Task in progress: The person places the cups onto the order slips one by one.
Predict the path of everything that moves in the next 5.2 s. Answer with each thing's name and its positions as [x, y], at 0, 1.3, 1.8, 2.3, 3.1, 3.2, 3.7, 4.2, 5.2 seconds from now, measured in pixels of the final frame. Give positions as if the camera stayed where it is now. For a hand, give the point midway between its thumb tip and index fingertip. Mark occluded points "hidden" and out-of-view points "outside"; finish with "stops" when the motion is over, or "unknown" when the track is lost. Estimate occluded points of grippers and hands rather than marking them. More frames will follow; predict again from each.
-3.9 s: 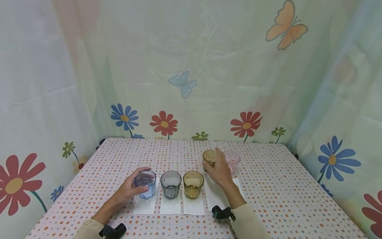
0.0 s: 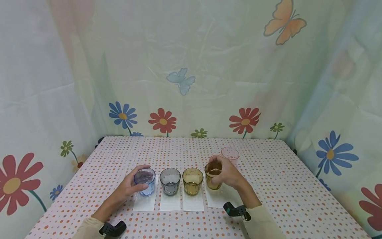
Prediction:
right hand: [218, 173] [218, 180] [217, 176] [220, 161] [233, 144] [233, 145] [231, 150] [231, 153] [234, 152]

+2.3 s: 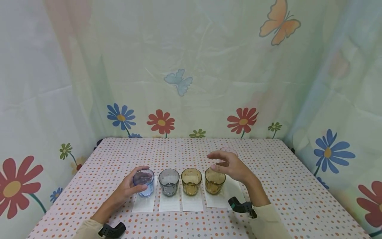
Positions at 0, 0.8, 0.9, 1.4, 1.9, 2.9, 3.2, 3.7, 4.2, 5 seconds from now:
pink glass cup: [228, 157] [228, 157] [228, 157] [228, 157] [228, 159] [229, 158] [229, 157] [231, 157] [233, 164] [234, 180]
right hand: [218, 161] [231, 144] [232, 144] [230, 150] [229, 152] [233, 151] [232, 150] [234, 151] [234, 160] [237, 177]

